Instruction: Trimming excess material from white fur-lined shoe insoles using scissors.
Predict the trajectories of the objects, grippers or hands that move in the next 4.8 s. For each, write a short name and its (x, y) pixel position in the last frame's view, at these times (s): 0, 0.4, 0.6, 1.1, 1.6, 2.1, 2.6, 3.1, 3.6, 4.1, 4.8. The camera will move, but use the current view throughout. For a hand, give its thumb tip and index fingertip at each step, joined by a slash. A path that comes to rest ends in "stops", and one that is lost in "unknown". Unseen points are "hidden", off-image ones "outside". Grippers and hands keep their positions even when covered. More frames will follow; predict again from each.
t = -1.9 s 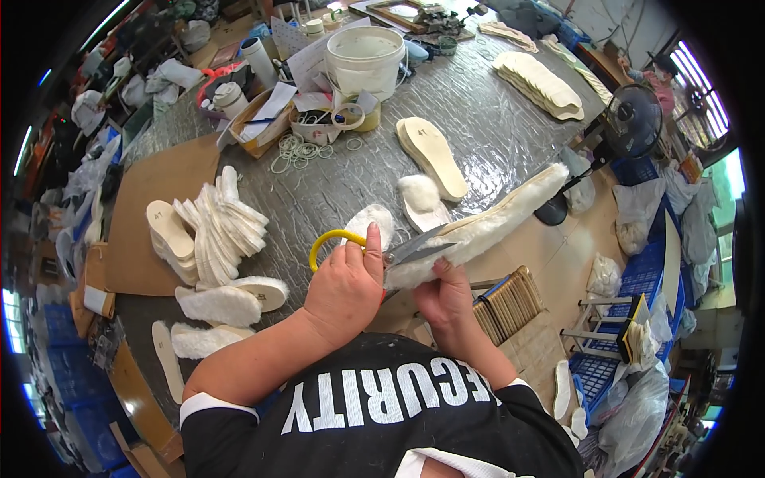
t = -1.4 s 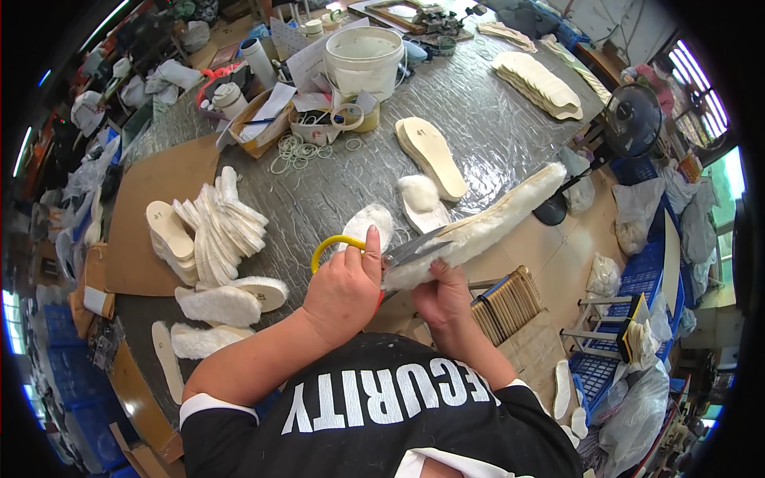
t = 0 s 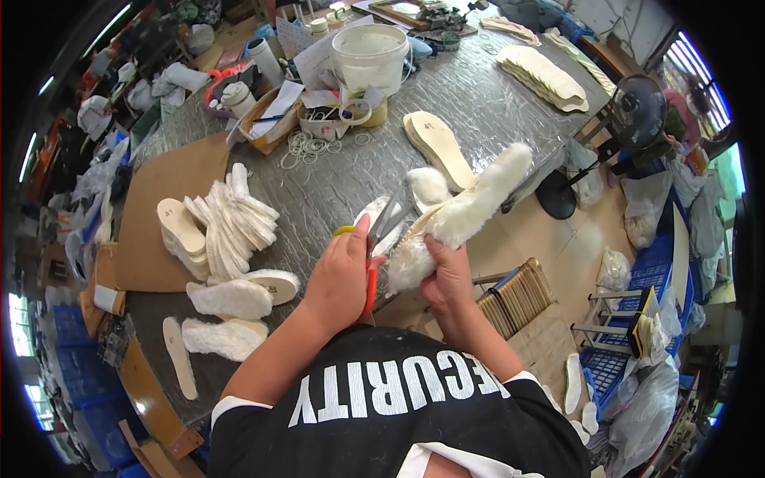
scissors with yellow and red handles: (371, 243) (375, 256) (376, 258) (378, 260) (379, 262) (379, 261) (312, 206) stops
white fur-lined insole: (464, 215) (463, 215) (464, 213) (462, 213) (461, 214) (460, 214) (433, 233) (398, 271) (403, 311) (386, 292) (277, 306)
left hand: (378, 263)/(368, 218) (361, 267)/(363, 230) (363, 271)/(363, 234) (364, 274)/(363, 239) (367, 276)/(362, 239) (372, 274)/(370, 236) (327, 214)/(309, 209) (406, 273)/(421, 255) (418, 289)/(415, 290) (377, 257)/(376, 254) (225, 272)/(246, 275)

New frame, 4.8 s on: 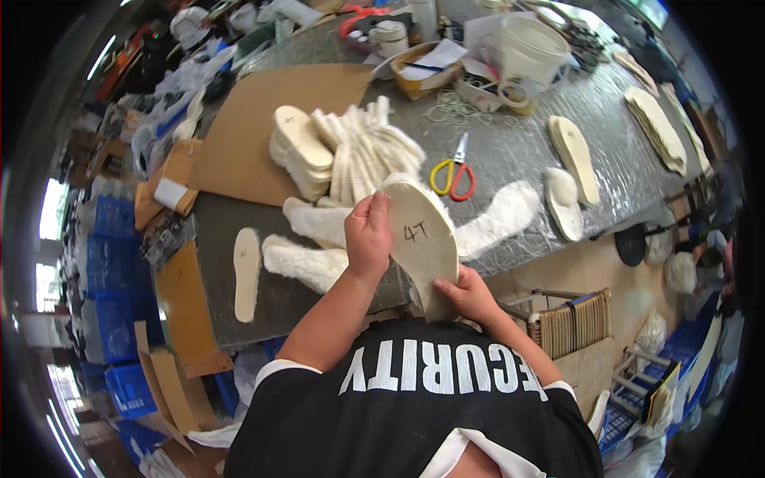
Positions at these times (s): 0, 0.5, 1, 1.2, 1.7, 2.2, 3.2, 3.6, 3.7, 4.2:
white fur-lined insole: (424, 249) (317, 232) (274, 243) (300, 250) (276, 238) (395, 230) (301, 229) stops
white fur-lined insole: (576, 158) (576, 158) (576, 158) (576, 158) (576, 158) (576, 158) (578, 150) (607, 146) (611, 152) (537, 191)
left hand: (378, 195)/(395, 207) (280, 223)/(286, 213) (222, 230)/(237, 221) (253, 212)/(269, 206) (280, 199)/(283, 199) (384, 198)/(392, 193) (289, 224)/(282, 207) (343, 280)/(347, 256) (342, 291)/(352, 263) (381, 272)/(371, 243)
right hand: (433, 284)/(426, 276) (380, 290)/(369, 249) (403, 280)/(401, 270) (384, 299)/(382, 283) (406, 300)/(409, 287) (398, 266)/(393, 245) (578, 177)/(589, 160) (611, 163)/(609, 157) (612, 173)/(608, 166) (545, 228)/(536, 205)

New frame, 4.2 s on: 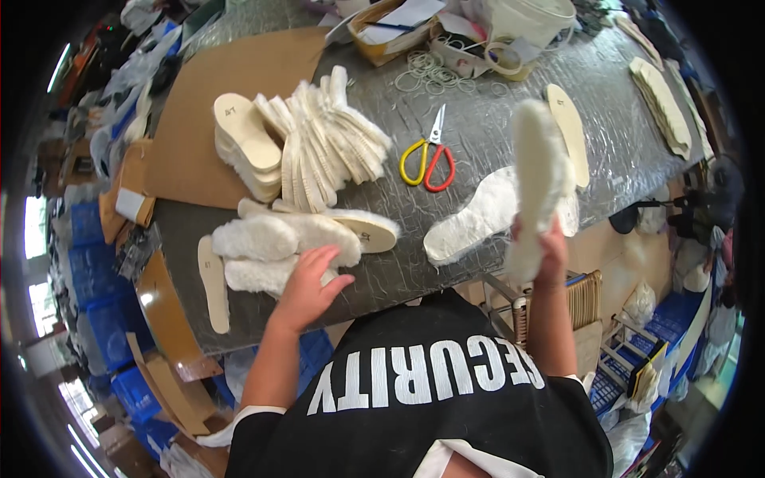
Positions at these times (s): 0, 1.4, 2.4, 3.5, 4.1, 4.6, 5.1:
white fur-lined insole: (535, 189) (430, 276) (486, 295) (548, 308) (522, 297) (474, 266) (462, 285)
left hand: (348, 284)/(336, 249) (376, 318)/(396, 281) (403, 324)/(413, 274) (443, 283)/(449, 258) (458, 312)/(453, 278) (417, 293)/(414, 281) (417, 323)/(414, 297)
right hand: (542, 236)/(533, 200) (483, 254)/(482, 243) (543, 252)/(540, 262) (591, 262)/(539, 290) (574, 237)/(521, 235) (518, 244)/(507, 208) (515, 239)/(510, 217)

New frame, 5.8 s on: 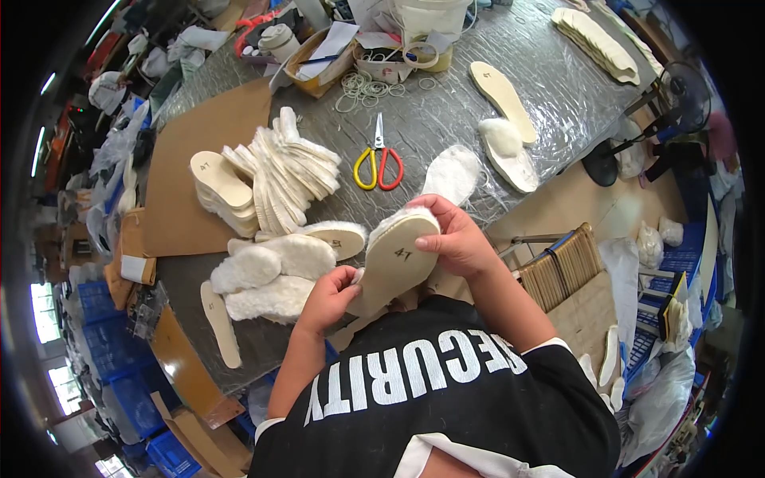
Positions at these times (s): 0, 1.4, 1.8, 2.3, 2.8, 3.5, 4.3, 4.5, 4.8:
white fur-lined insole: (392, 261) (451, 178) (542, 100) (551, 95) stops
white fur-lined insole: (504, 100) (504, 100) (504, 100) (495, 69) (487, 111) (440, 140) (434, 137) (431, 137) (413, 137)
left hand: (359, 288)/(364, 279) (385, 288)/(395, 276) (384, 287)/(387, 275) (379, 288)/(381, 277) (396, 239)/(402, 229) (404, 167)/(407, 149) (361, 174)/(360, 166) (383, 188)/(376, 171) (380, 198)/(379, 186)
right hand: (420, 242)/(410, 204) (463, 183)/(454, 162) (508, 102)/(518, 77) (511, 93)/(496, 72) (498, 120)/(458, 100) (446, 145)/(435, 135) (439, 132)/(449, 131) (424, 142)/(445, 131) (417, 154)/(411, 136)

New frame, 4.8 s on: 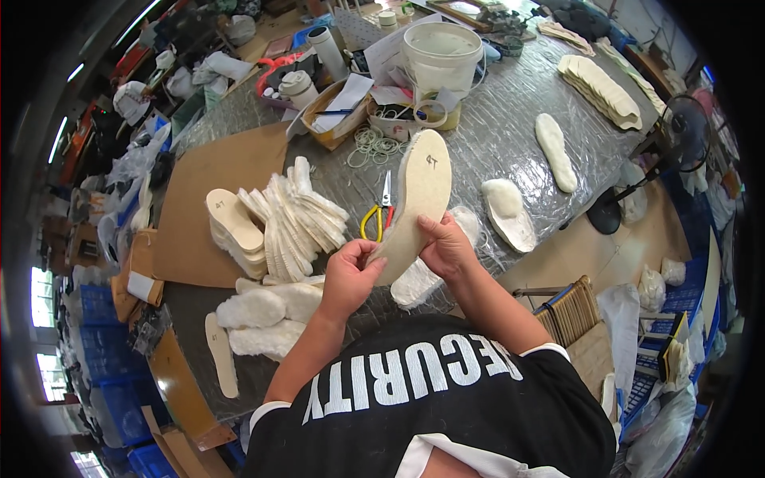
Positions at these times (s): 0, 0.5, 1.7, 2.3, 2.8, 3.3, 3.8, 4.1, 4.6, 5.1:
white fur-lined insole: (251, 310) (251, 310) (251, 310) (251, 310) (251, 324) (241, 291) (291, 255) (301, 243) (312, 261) (508, 176)
white fur-lined insole: (415, 206) (403, 216) (387, 286) (398, 287) (511, 214) (531, 133) stops
left hand: (382, 258)/(382, 247) (386, 250)/(383, 247) (287, 336)/(259, 312) (253, 339)/(239, 320) (237, 341)/(231, 327) (241, 302)/(242, 295) (286, 259)/(300, 249) (296, 259)/(330, 242) (307, 275)/(339, 259) (407, 254)/(399, 239)
right hand: (419, 218)/(415, 199) (404, 234)/(402, 208) (408, 297)/(402, 281) (412, 291)/(417, 270) (516, 221)/(518, 208) (450, 182)/(441, 176) (330, 264)/(314, 265) (339, 268)/(330, 261) (348, 289)/(347, 271) (516, 170)/(508, 169)

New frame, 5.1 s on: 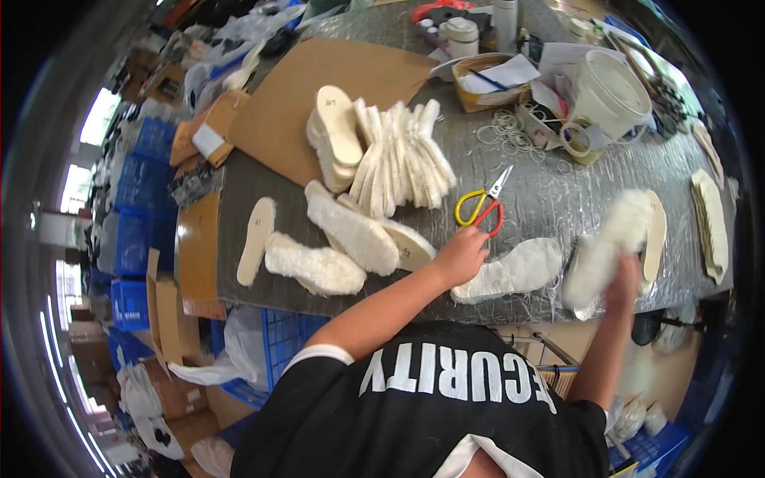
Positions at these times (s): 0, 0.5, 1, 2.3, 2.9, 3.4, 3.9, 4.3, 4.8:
scissors with yellow and red handles: (493, 195) (495, 205) (299, 241) (287, 235) (316, 276) (326, 286) (335, 286) (335, 290) (331, 295)
white fur-lined insole: (610, 247) (647, 257) stops
white fur-lined insole: (351, 229) (351, 229) (351, 229) (351, 273) (376, 280) (381, 279) (381, 284) (383, 287) (386, 290)
left hand: (487, 252)/(488, 234) (489, 223)/(484, 216) (317, 247)/(323, 249) (326, 260)/(320, 243) (330, 295)/(319, 282) (335, 303)/(325, 292) (342, 306)/(333, 296) stops
right hand: (618, 247)/(612, 240) (575, 239)/(572, 237) (399, 245)/(404, 239) (392, 269)/(391, 256) (376, 258)/(379, 240) (374, 272)/(379, 251) (367, 273)/(368, 254) unknown

